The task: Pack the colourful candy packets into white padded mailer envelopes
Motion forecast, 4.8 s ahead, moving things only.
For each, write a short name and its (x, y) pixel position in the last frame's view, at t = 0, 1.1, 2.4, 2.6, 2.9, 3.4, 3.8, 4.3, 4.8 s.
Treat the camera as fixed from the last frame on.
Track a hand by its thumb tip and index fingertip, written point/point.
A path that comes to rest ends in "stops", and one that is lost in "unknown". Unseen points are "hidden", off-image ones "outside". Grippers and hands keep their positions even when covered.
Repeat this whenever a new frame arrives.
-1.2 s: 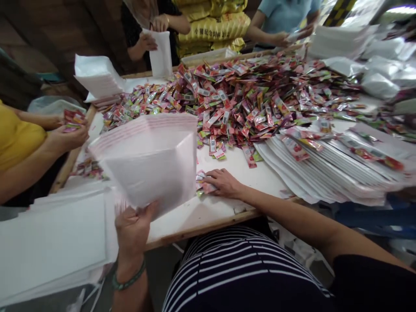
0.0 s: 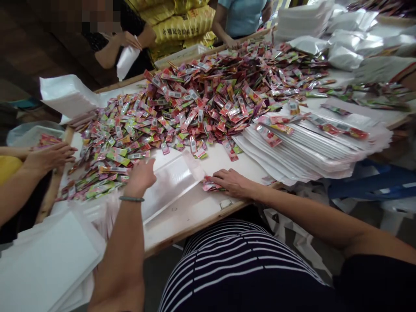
white padded mailer envelope: (169, 185) (165, 196) (184, 152) (178, 171) (181, 162) (182, 168) (183, 166) (190, 174) (215, 210)
small bunch of colourful candy packets: (211, 184) (197, 186) (174, 138) (176, 171) (180, 175) hidden hidden hidden hidden
left hand: (159, 173)/(157, 164) (192, 184)/(194, 182) (172, 192)/(165, 176) (183, 196)/(177, 183) (181, 201)/(177, 190) (191, 196)/(183, 182) (190, 191)/(185, 180) (183, 182)/(183, 178) (191, 178)/(194, 177)
right hand: (218, 191)/(206, 181) (207, 183)/(202, 182) (191, 181)/(185, 158) (193, 188)/(190, 172) (196, 187)/(195, 174) (178, 221)/(169, 196) (177, 198)/(175, 182) (186, 172)/(194, 172) (204, 171)/(215, 173)

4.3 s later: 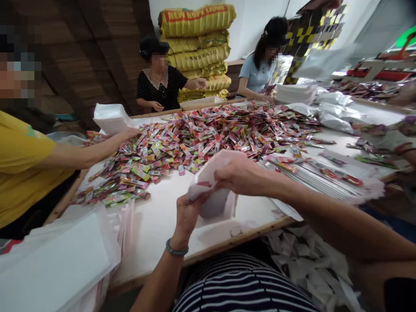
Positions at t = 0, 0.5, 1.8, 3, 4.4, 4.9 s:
white padded mailer envelope: (216, 189) (231, 231) (233, 223) (238, 234) (228, 218) (239, 201)
left hand: (210, 195)/(207, 193) (213, 195)/(213, 196) (213, 192)/(210, 190) (203, 223)/(213, 217) unknown
right hand: (214, 187)/(219, 188) (222, 192)/(231, 196) unknown

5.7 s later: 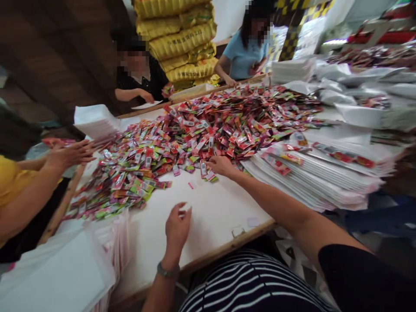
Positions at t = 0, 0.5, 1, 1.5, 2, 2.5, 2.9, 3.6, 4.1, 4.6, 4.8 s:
bunch of colourful candy packets: (205, 170) (199, 182) (206, 181) (206, 181) (206, 181) (204, 178) (205, 185) (197, 195) (212, 221) (211, 214) (209, 217)
left hand: (189, 206)/(186, 203) (193, 187)/(192, 180) (193, 197)/(197, 198) (214, 227)/(216, 223) (239, 228)/(238, 218) (220, 194)/(221, 185) (209, 202)/(208, 191) (198, 205)/(192, 183) (206, 225)/(205, 202) (218, 226)/(219, 208) (212, 222)/(218, 212)
right hand: (205, 165)/(208, 166) (207, 187)/(205, 181) (212, 208)/(205, 202) (252, 209)/(257, 207) (245, 224)/(239, 222) (240, 191)/(237, 193) (209, 176)/(209, 179) (203, 203)/(195, 191) (217, 166)/(205, 161) (207, 179)/(206, 177) (207, 177)/(206, 177)

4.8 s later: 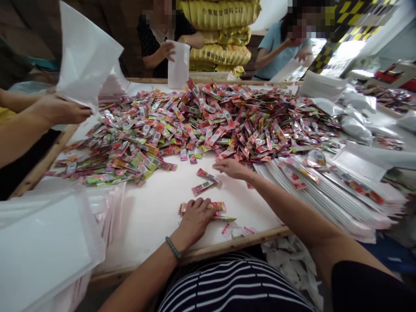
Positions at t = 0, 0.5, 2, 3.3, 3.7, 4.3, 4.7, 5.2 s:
white padded mailer envelope: (47, 247) (47, 247) (47, 247) (47, 247) outside (176, 187) (168, 191) (169, 186)
bunch of colourful candy packets: (211, 210) (209, 208) (211, 207) (201, 201) (207, 196) (222, 174) (203, 195) (204, 198)
left hand: (211, 215)/(220, 207) (211, 216)/(215, 204) (211, 224)/(199, 186) (187, 206)/(184, 186) (77, 247)/(60, 251) (190, 200)/(190, 195) (189, 190)/(190, 188) (199, 194)/(200, 194)
right hand: (215, 168)/(213, 169) (214, 157)/(212, 158) (208, 190)/(201, 186) (204, 205)/(198, 192) (206, 201)/(206, 194) (217, 180)/(217, 179) (214, 195)/(205, 189) (203, 206)/(200, 199)

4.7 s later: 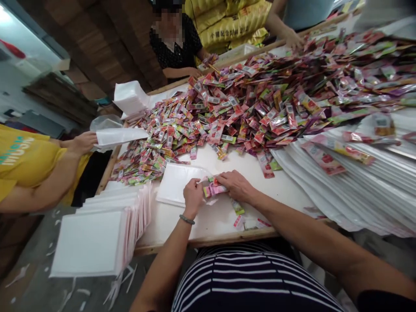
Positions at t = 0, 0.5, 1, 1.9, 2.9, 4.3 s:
white padded mailer envelope: (181, 185) (179, 181) (180, 190) (175, 191) (176, 194) (217, 249)
left hand: (201, 183)/(202, 181) (207, 187)/(210, 187) (205, 189)/(207, 187) (202, 185)/(202, 188) (175, 179)/(173, 179) (197, 226)/(198, 234)
right hand: (224, 186)/(215, 182) (214, 197)/(211, 191) (211, 196)/(209, 191) (219, 192)/(218, 181) (180, 187)/(157, 191) (214, 156)/(214, 153)

